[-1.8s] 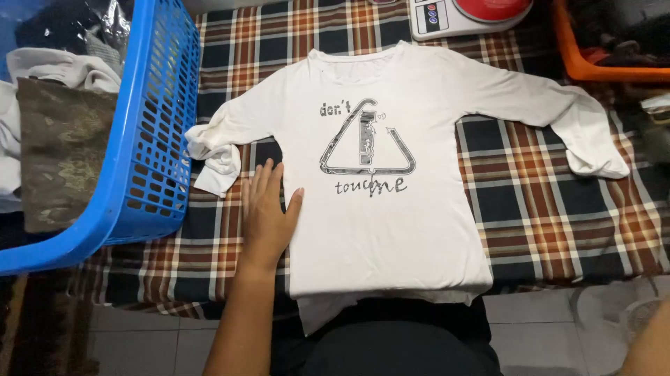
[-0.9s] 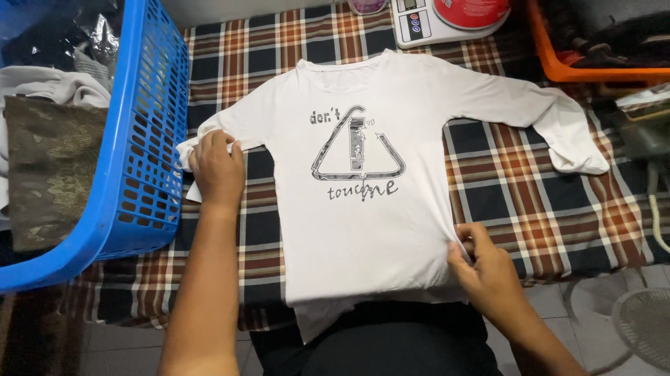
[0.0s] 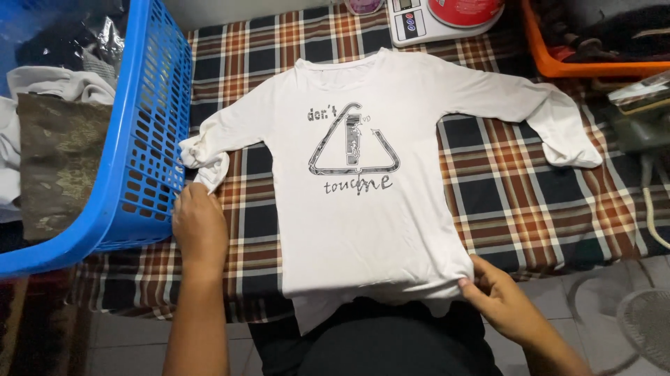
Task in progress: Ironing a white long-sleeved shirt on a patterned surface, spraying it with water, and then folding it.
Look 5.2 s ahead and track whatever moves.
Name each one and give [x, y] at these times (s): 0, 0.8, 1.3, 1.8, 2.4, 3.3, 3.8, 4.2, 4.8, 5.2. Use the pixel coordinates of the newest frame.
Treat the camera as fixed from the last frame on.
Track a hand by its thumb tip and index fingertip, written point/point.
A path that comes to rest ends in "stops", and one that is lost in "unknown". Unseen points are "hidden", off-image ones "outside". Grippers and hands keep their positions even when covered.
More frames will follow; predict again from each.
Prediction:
white long-sleeved printed shirt: [364, 167] [459, 127] [457, 121] [451, 114] [455, 104] [449, 104] [443, 110] [465, 91] [456, 71] [449, 72]
left hand: [209, 197]/[206, 195] [246, 375]/[245, 369] [301, 196]/[288, 186] [318, 84]/[314, 81] [331, 124]/[332, 123] [251, 127]/[266, 129] [240, 159]/[235, 173] [228, 183]/[226, 185] [204, 186]/[199, 187] [208, 193]/[206, 196]

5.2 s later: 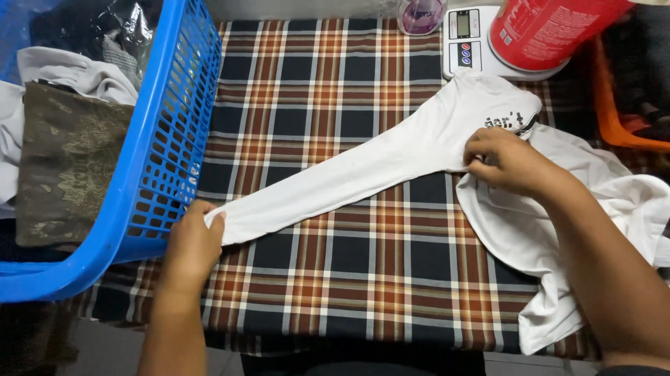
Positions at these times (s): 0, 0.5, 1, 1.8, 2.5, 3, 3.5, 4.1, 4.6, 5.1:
white long-sleeved printed shirt: [500, 125] [478, 169] [472, 165] [502, 158] stops
left hand: [219, 214]/[216, 215] [258, 200]/[248, 186] [246, 212]/[237, 214] [328, 217]/[298, 184] [306, 221]/[258, 181] [306, 217]/[271, 187] [278, 226]/[239, 202] [350, 216]/[322, 176] [286, 235]/[250, 195] [257, 247]/[211, 220]
right hand: [471, 166]/[468, 168] [448, 103]/[438, 95] [461, 91]/[460, 84] [394, 127]/[406, 98] [381, 117]/[408, 85] [379, 123]/[402, 94] [375, 120]/[407, 95] [332, 145]/[364, 109] [376, 105]/[412, 76] [378, 120]/[414, 93]

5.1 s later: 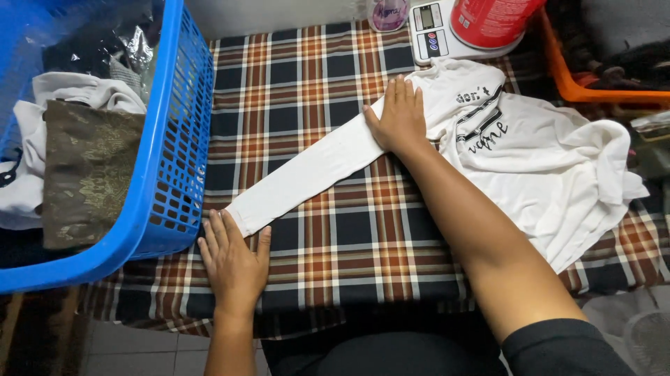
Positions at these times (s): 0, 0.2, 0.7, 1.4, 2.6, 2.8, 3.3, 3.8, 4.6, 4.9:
clear spray bottle with purple nozzle: [388, 13] [388, 13] [388, 13] [383, 29] [532, 120] [517, 126] [494, 142] [480, 149] [344, 202] [360, 182]
left hand: [267, 230]/[221, 212] [263, 238]/[216, 218] [242, 260]/[204, 240] [237, 258]/[220, 240] [239, 266]/[223, 245] [239, 267]/[222, 246] [239, 268]/[219, 247] [236, 267]/[205, 247] [238, 266]/[206, 246] [237, 267]/[222, 249]
right hand: [364, 105]/[393, 79] [368, 105]/[393, 80] outside outside [468, 81]/[470, 88] [447, 89]/[456, 101] [402, 115]/[414, 128] [382, 133]/[395, 142] [244, 211]/[274, 210] [255, 180]/[276, 182]

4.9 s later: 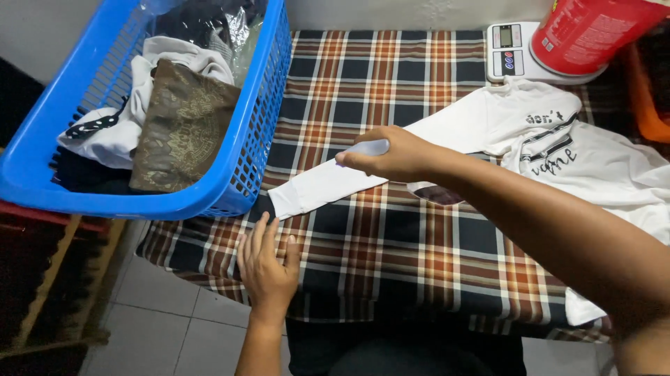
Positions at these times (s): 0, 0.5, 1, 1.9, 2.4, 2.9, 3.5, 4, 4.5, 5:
clear spray bottle with purple nozzle: [421, 182] [459, 198] [535, 170] [554, 117] [454, 15] [460, 25] stops
corded metal clothes iron: hidden hidden hidden hidden hidden hidden outside outside [625, 124] [481, 64]
left hand: [291, 240]/[279, 221] [291, 242]/[277, 229] [292, 242]/[276, 225] [293, 241]/[276, 224] [294, 240]/[277, 224] [294, 238]/[274, 224] [293, 235]/[271, 215] [294, 239]/[263, 219] [292, 237]/[261, 216] [295, 236]/[266, 214]
right hand: [337, 158]/[347, 166] [372, 168]/[384, 182] [474, 115]/[461, 127] [548, 40]/[555, 33] outside unknown

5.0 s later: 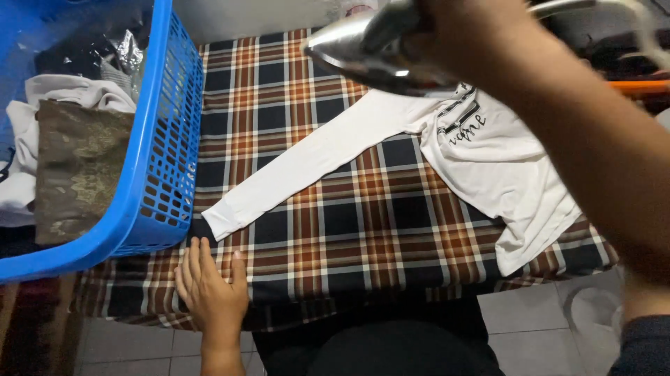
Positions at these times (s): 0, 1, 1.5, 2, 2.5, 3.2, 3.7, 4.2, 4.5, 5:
corded metal clothes iron: [379, 52] [375, 107] [357, 124] [367, 111] [358, 110] [375, 134] [366, 121] [376, 110] [381, 133] [382, 140]
left hand: [237, 256]/[203, 240] [276, 233]/[236, 211] [272, 231]/[232, 212] stops
right hand: [399, 50]/[385, 33] [374, 91]/[364, 84] [353, 103]/[347, 102] [365, 93]/[355, 91] [363, 91]/[353, 84] [369, 116]/[361, 114] [365, 98]/[363, 78] [373, 69]/[368, 41] [374, 87]/[381, 69] [378, 85]/[390, 73]

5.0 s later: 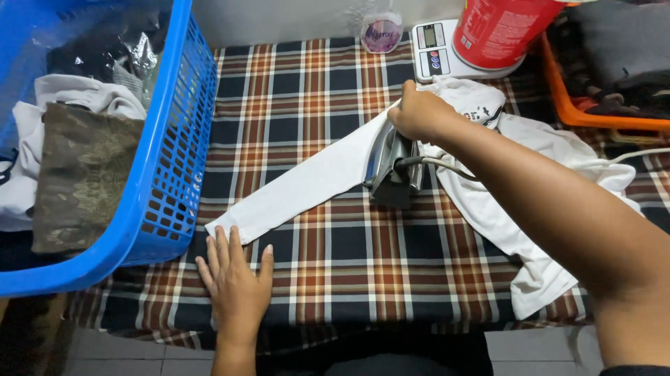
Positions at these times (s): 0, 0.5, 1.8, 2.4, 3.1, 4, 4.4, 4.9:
corded metal clothes iron: [394, 159] [391, 146] [389, 147] [391, 147] [391, 156] [379, 149] [376, 174] [394, 143]
left hand: [269, 248]/[232, 225] [268, 248]/[232, 225] [277, 258]/[219, 231] [356, 161]/[337, 136] [348, 166]/[330, 142] [343, 161]/[336, 137] [318, 157]/[306, 137] [361, 161]/[349, 137]
right hand: [394, 106]/[407, 93] [394, 99]/[414, 80] [382, 99]/[398, 86] [393, 93]/[411, 82] [395, 103]/[413, 94] [374, 96]/[392, 88] [364, 124]/[376, 115] [393, 99]/[405, 86]

